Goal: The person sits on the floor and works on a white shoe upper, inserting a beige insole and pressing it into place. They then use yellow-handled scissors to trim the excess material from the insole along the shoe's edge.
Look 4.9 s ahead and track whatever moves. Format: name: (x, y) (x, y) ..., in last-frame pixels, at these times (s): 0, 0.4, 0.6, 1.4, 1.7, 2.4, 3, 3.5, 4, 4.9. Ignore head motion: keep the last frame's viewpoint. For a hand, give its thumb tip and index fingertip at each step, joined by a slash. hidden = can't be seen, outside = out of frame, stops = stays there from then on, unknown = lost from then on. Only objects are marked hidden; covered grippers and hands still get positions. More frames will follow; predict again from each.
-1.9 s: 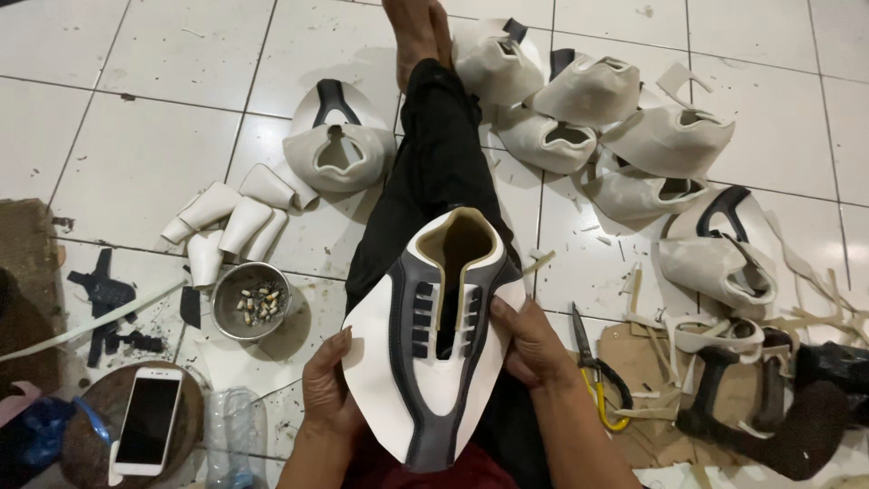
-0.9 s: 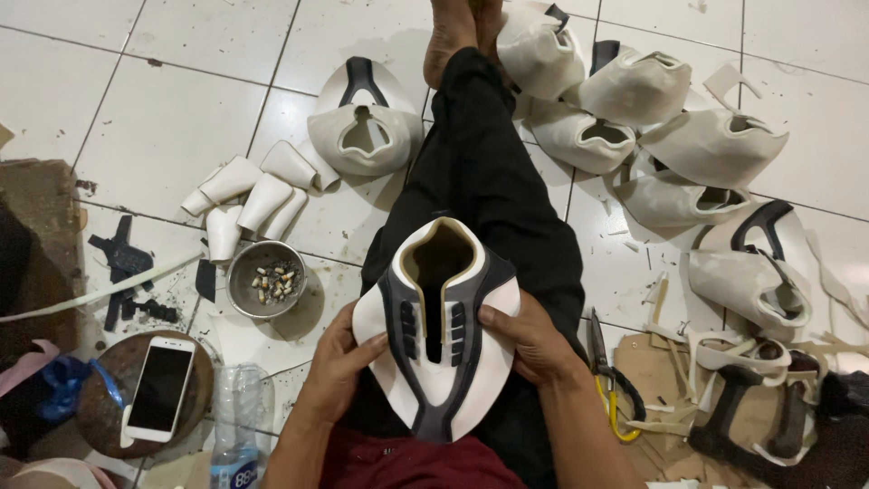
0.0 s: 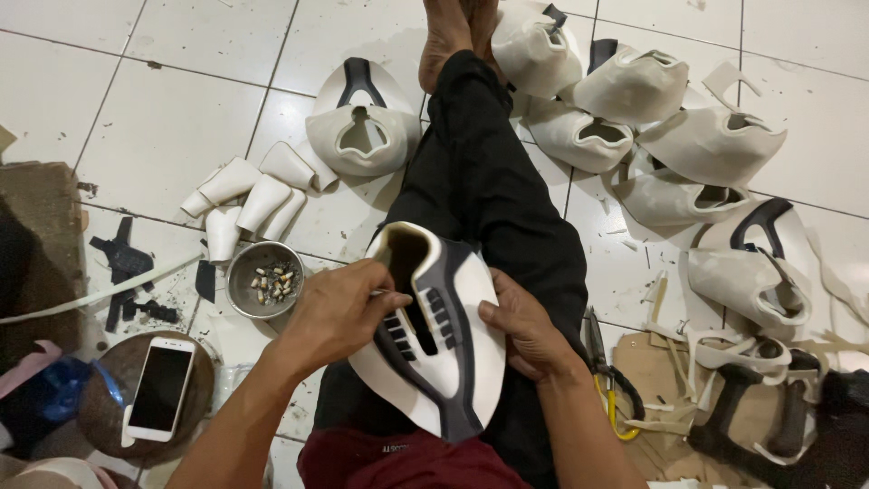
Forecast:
white and navy shoe upper with beige lining: (429, 330) (428, 333) (430, 332) (409, 305) (402, 344) (425, 298) (419, 288) stops
left hand: (407, 306)/(389, 305) (395, 291)/(388, 270) (416, 295)/(398, 269) (350, 247)/(375, 248) (352, 240)/(383, 250) (381, 327)/(364, 283) (370, 321)/(367, 326) (382, 267)/(362, 278) (402, 317)/(372, 319) (389, 299)/(380, 305)
right hand: (474, 308)/(464, 277) (457, 314)/(461, 284) (454, 317)/(458, 284) (458, 325)/(448, 301) (451, 340)/(447, 329) (473, 279)/(470, 261) (414, 350)/(406, 332) (412, 354)/(396, 316) (416, 342)/(415, 324) (418, 330)/(410, 303)

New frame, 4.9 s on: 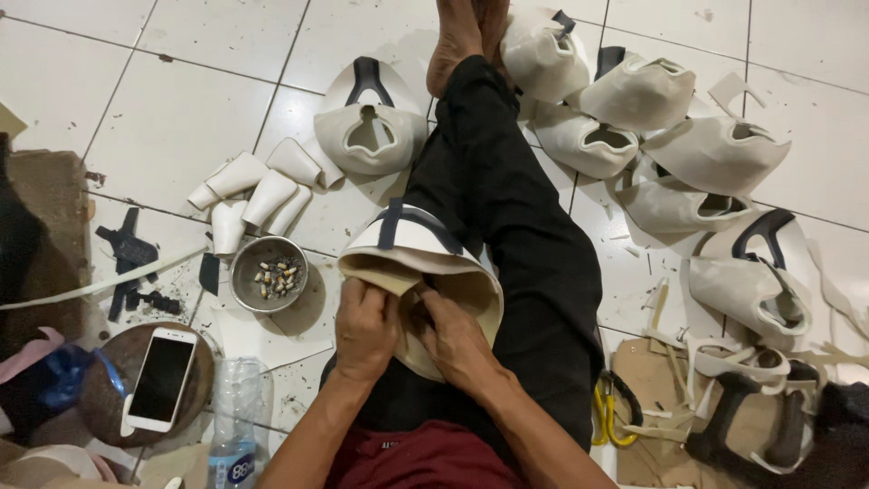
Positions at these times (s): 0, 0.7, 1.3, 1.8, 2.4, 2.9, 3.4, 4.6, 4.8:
white and navy shoe upper with beige lining: (422, 283) (419, 290) (419, 282) (412, 284) (427, 282) (410, 288) (410, 286) (442, 312) (427, 310)
left hand: (392, 297)/(383, 303) (370, 306)/(365, 291) (359, 302)/(368, 327) (353, 303)/(345, 312) (377, 297)/(364, 305) (379, 300)/(347, 290) (370, 284)/(345, 283) (432, 302)/(428, 293) (410, 289)/(416, 268)
right hand: (420, 329)/(413, 301) (424, 331)/(416, 326) (421, 320)/(417, 307) (417, 325)/(417, 312) (411, 331)/(402, 303) (411, 331)/(405, 309) (408, 326)/(414, 317) (484, 331)/(459, 311) (484, 323)/(453, 329)

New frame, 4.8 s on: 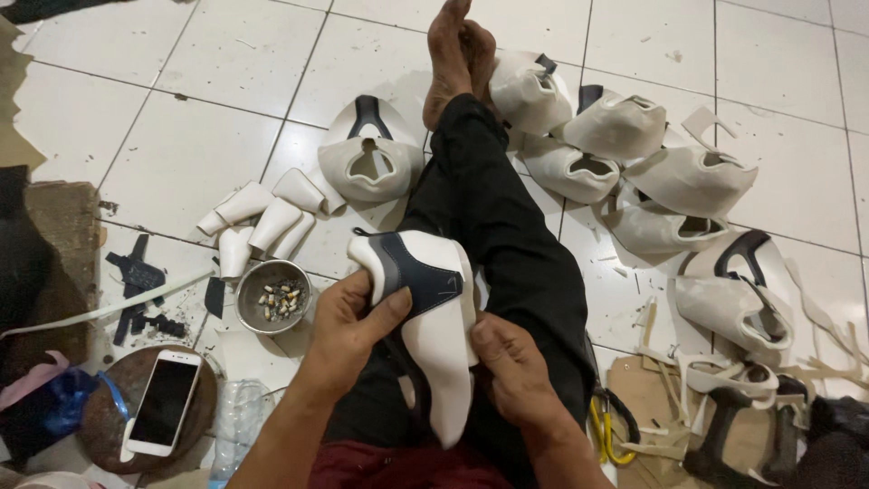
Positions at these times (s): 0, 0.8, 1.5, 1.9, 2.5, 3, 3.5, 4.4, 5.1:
white and navy shoe upper with beige lining: (426, 323) (433, 324) (436, 320) (407, 350) (442, 306) (447, 313) (453, 324) (441, 346) (421, 325)
left hand: (410, 303)/(415, 284) (452, 322)/(415, 328) (436, 307)/(399, 321) (349, 239)/(375, 256) (406, 318)/(400, 300) (391, 311)/(399, 301) (400, 319)/(396, 340) (388, 373)/(388, 340) (394, 339)/(406, 329)
right hand: (479, 334)/(451, 342) (459, 344)/(452, 352) (450, 377)/(456, 376) (463, 350)/(458, 331) (511, 332)/(501, 297) (519, 336)/(502, 325) (523, 332)/(507, 299) (496, 304)/(503, 262) (478, 366)/(476, 366)

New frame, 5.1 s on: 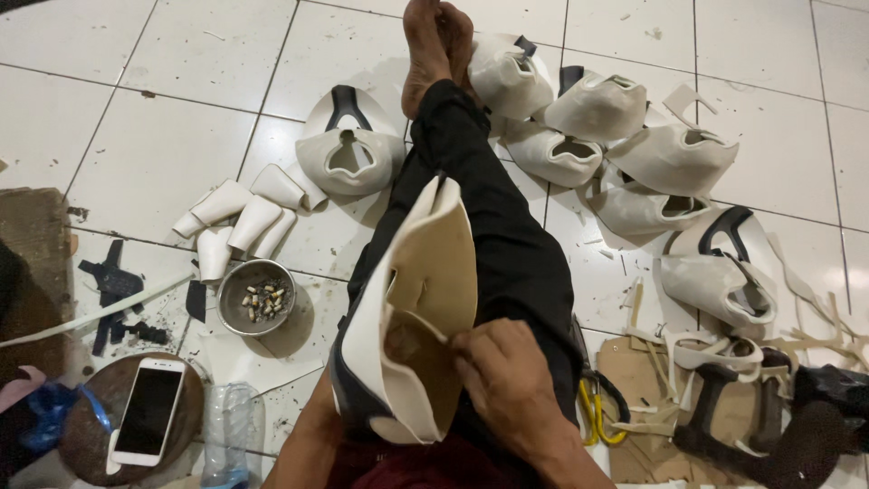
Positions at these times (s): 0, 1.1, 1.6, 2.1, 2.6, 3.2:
white and navy shoe upper with beige lining: (407, 319) (376, 305) (367, 303) (384, 311) (391, 316) (399, 318)
yellow-handled scissors: (593, 387) (591, 386) (603, 406) (579, 389) (503, 367) (517, 372)
left hand: (382, 334)/(394, 324) (368, 346)/(375, 308) (374, 329)/(354, 282) (377, 332)/(376, 305) (401, 320)/(425, 340) (410, 340)/(400, 324)
right hand: (466, 358)/(463, 358) (590, 410)/(604, 403) (594, 413)/(615, 412) (560, 411)/(582, 384) (507, 418)/(537, 382) (513, 410)/(562, 400)

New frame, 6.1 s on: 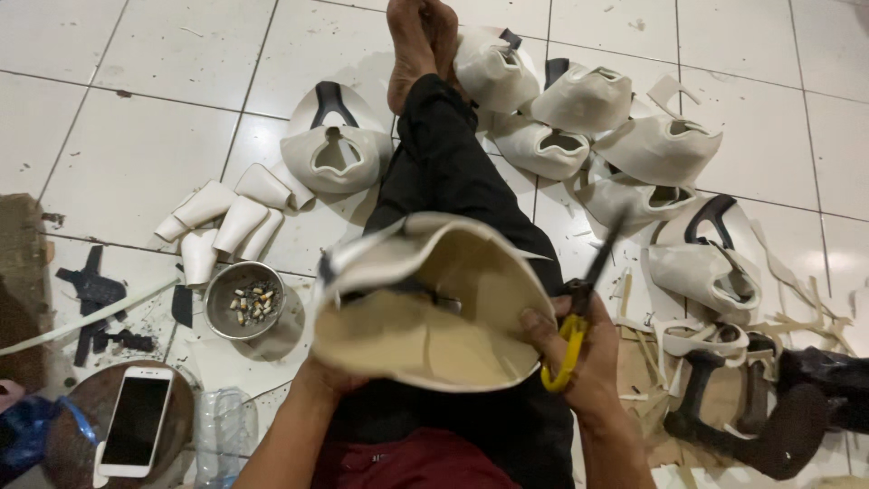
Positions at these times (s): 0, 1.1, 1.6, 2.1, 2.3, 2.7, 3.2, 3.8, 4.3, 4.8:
white and navy shoe upper with beige lining: (434, 306) (416, 351) (421, 275) (401, 249) (398, 243) (399, 240) (409, 240) (415, 242) (428, 248) (428, 249)
yellow-handled scissors: (581, 302) (536, 300) (545, 298) (443, 394) (428, 403) (429, 393) (426, 379) (430, 372) (436, 366) (443, 365)
left hand: (351, 302)/(378, 291) (360, 273)/(395, 286) (411, 333)/(408, 311) (374, 290)/(353, 263) (375, 285)/(359, 262) (374, 284)/(355, 259) (384, 285)/(372, 257) (387, 285)/(375, 256) (395, 292)/(385, 264) (398, 293)/(387, 264)
right hand: (531, 324)/(558, 322) (489, 334)/(512, 320) (487, 322)/(505, 299) (473, 430)/(442, 414) (455, 428)/(437, 440) (451, 411)/(431, 426) (456, 390)/(425, 409) (456, 383)/(448, 424) (482, 380)/(451, 423) (492, 380)/(459, 421)

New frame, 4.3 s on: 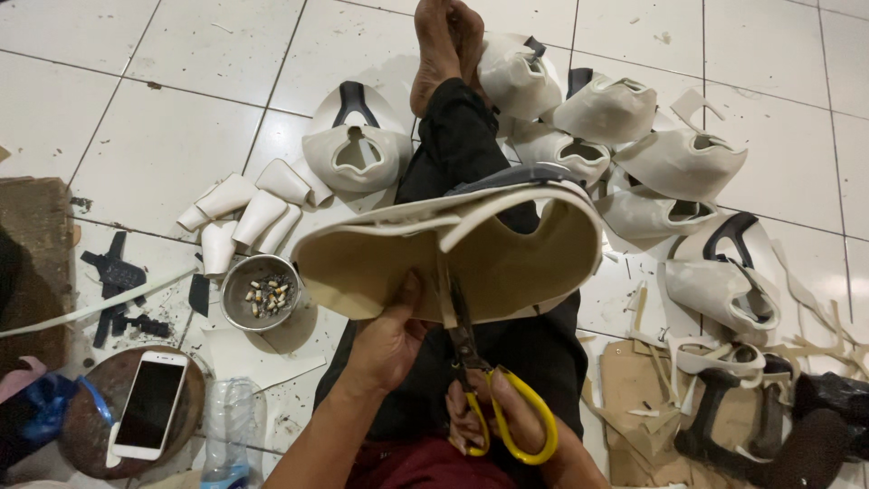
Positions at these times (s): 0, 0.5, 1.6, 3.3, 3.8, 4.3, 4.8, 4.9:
white and navy shoe upper with beige lining: (448, 247) (448, 248) (451, 248) (430, 254) (498, 312) (534, 309) (532, 324) (530, 329)
yellow-handled scissors: (470, 359) (475, 359) (477, 353) (637, 380) (605, 381) (628, 332) stops
left hand: (413, 288)/(404, 260) (416, 289)/(406, 260) (422, 291)/(419, 262) (396, 303)/(382, 271) (495, 360)/(509, 351) (542, 374)/(562, 358) (491, 322)/(493, 283) (494, 326)/(497, 297)
right hand: (498, 380)/(463, 422) (508, 381)/(471, 420) (498, 370)/(477, 413) (623, 396)/(595, 409) (591, 408)/(610, 420) (587, 428)/(572, 407) (570, 378)/(581, 349) (571, 378)/(580, 353)

